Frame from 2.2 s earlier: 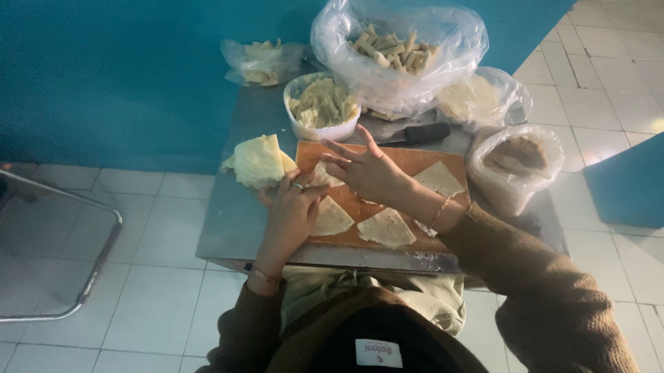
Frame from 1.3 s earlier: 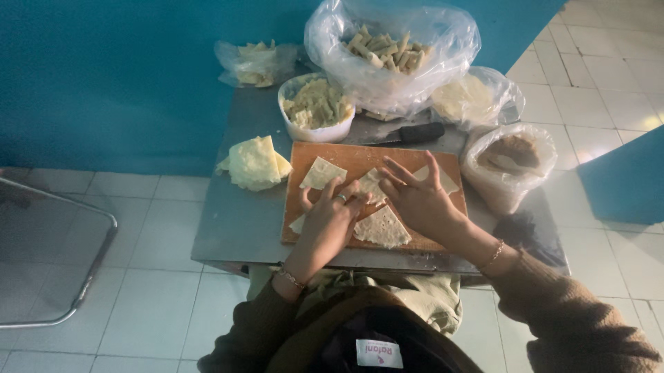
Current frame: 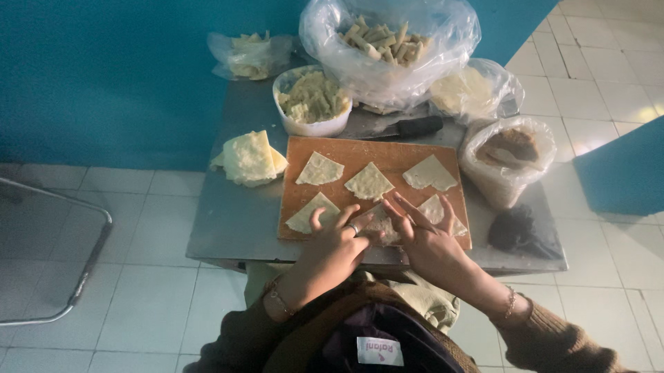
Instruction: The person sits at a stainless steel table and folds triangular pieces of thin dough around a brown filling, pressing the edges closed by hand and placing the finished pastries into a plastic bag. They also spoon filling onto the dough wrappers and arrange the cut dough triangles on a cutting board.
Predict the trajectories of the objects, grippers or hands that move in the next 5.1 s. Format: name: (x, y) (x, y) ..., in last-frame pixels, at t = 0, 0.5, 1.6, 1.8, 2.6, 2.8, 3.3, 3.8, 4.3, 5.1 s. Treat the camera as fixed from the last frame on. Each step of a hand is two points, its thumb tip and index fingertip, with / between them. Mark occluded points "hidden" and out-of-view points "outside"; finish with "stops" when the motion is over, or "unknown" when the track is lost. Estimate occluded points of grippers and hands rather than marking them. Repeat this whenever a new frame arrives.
left hand: (364, 248)/(373, 241) (364, 250)/(372, 242) (419, 254)/(426, 230) (407, 245)/(421, 230) (429, 252)/(425, 227) (429, 260)/(437, 240) (429, 262)/(433, 241) (430, 250)/(432, 222) (426, 252)/(428, 224) (423, 249)/(428, 225)
right hand: (410, 235)/(395, 213) (400, 243)/(384, 223) (454, 233)/(440, 198) (458, 238)/(442, 210) (342, 123)/(321, 97) (307, 104)/(289, 82) (302, 112)/(289, 77) (419, 138)/(419, 140) (458, 232)/(447, 200) (453, 231)/(435, 205)

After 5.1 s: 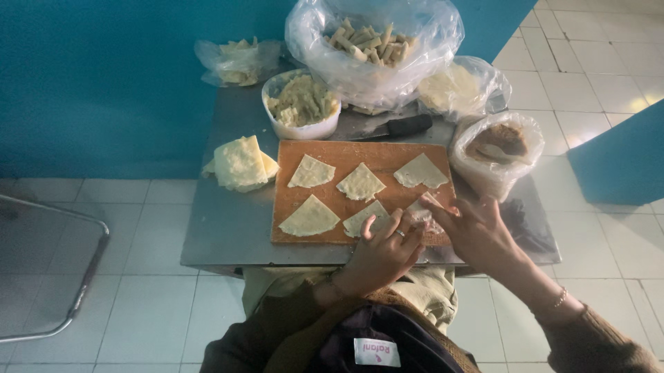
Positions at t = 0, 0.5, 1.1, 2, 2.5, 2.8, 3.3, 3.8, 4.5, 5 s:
left hand: (420, 247)/(423, 223) (422, 248)/(424, 222) (420, 246)/(425, 222) (422, 204)/(424, 178) (408, 200)/(417, 184) (423, 200)/(420, 181) (420, 202)/(420, 181) (389, 245)/(392, 237) (325, 215)/(321, 210) (312, 236)/(316, 225)
right hand: (449, 228)/(430, 203) (461, 223)/(439, 199) (451, 230)/(429, 206) (451, 179)/(450, 156) (434, 186)/(426, 152) (444, 178)/(438, 152) (438, 180)/(429, 163) (329, 112)/(310, 81) (293, 97)/(287, 67) (344, 189)/(335, 170)

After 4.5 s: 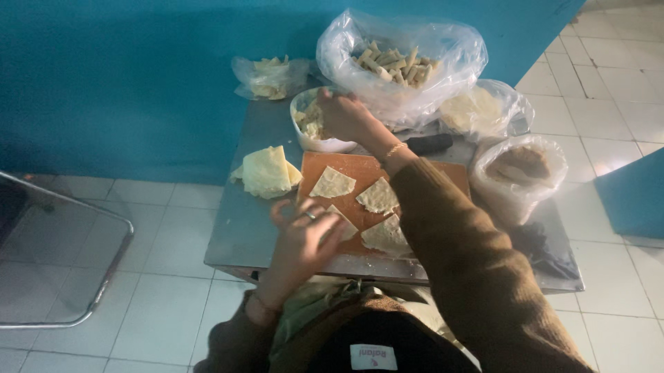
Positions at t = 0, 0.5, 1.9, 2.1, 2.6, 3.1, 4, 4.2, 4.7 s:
left hand: (341, 227)/(338, 221) (327, 247)/(332, 236) (329, 243)/(333, 235) (327, 247)/(331, 239) (297, 239)/(305, 230) (296, 240)/(302, 233) (310, 231)/(306, 231) stops
right hand: (318, 112)/(314, 84) (362, 203)/(354, 183) (360, 223)/(346, 208) (350, 240)/(340, 224) (322, 252)/(310, 240) (364, 261)/(350, 230) (533, 178)/(541, 185) (526, 180)/(537, 185) (539, 176)/(548, 183)

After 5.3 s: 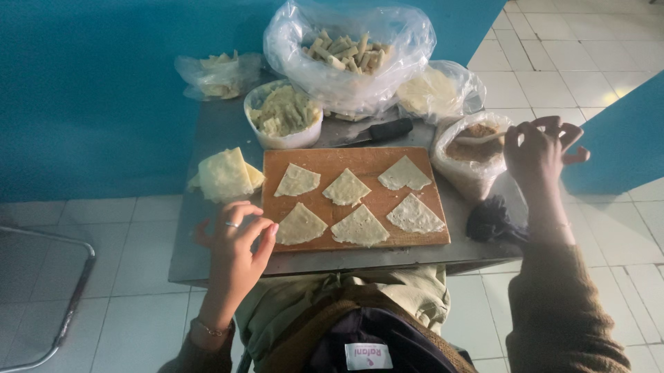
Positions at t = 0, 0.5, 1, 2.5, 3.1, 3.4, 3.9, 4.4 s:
small pale plastic spoon: (483, 139) (495, 148) (503, 150) (391, 217) (420, 213) (435, 210) (444, 212) (444, 214)
left hand: (275, 228)/(271, 229) (275, 227)/(271, 227) (276, 226)/(272, 228) (347, 248)/(357, 229) (368, 251)/(359, 200) (366, 236)/(358, 191) (392, 235)/(410, 210) (393, 237)/(411, 211)
right hand: (513, 132)/(510, 138) (510, 146)/(514, 151) (529, 148)/(520, 159) (421, 214)/(419, 208) (456, 213)/(453, 207) (474, 213)/(471, 199) (480, 217)/(476, 209) (481, 218)/(477, 212)

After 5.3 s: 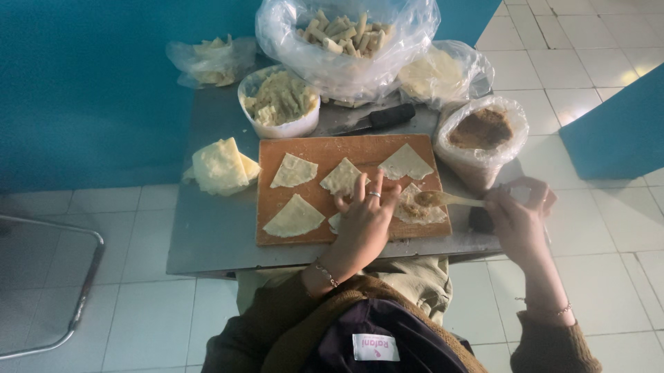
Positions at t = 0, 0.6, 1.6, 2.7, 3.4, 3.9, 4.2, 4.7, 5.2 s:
small pale plastic spoon: (452, 200) (453, 201) (452, 201) (450, 178) (434, 155) (435, 157) (436, 156) (432, 155) (407, 156)
left hand: (379, 214)/(395, 188) (389, 215)/(401, 199) (400, 220)/(414, 207) (397, 195)/(403, 181) (385, 174)/(393, 169) (392, 174)/(399, 170) (384, 174)/(396, 166) (379, 177)/(386, 174) (338, 174)/(351, 160)
right hand: (491, 207)/(486, 199) (493, 207)/(488, 200) (491, 209)/(488, 203) (490, 184)/(487, 180) (469, 158)/(468, 150) (471, 161)/(468, 153) (471, 158)/(470, 153) (468, 158)/(466, 151) (441, 159)/(441, 151)

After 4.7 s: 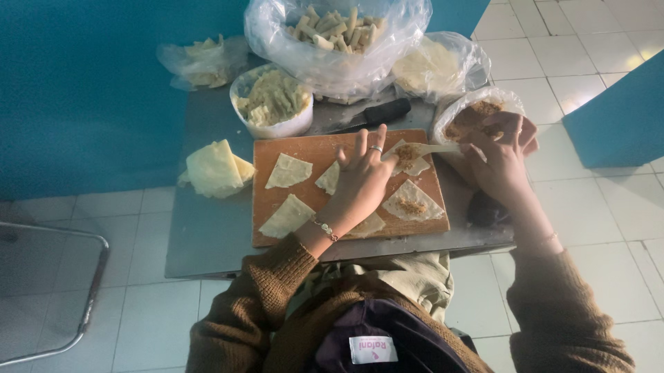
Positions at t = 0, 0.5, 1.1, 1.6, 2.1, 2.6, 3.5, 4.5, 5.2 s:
small pale plastic spoon: (431, 149) (406, 151) (374, 166) (373, 168) (374, 166) (374, 166) (333, 155) (321, 157) (321, 157)
left hand: (378, 174)/(385, 170) (336, 171)/(348, 157) (325, 191)/(343, 170) (328, 199)/(341, 178) (331, 199)/(343, 178) (328, 202)/(341, 177) (285, 187)/(292, 172) (281, 193)/(292, 171) (285, 194)/(293, 176)
right hand: (467, 152)/(465, 144) (440, 153)/(440, 145) (404, 165)/(401, 160) (402, 165)/(401, 160) (404, 163)/(402, 159) (403, 165)/(403, 160) (363, 154)/(363, 149) (347, 153)/(345, 149) (350, 154)/(346, 150)

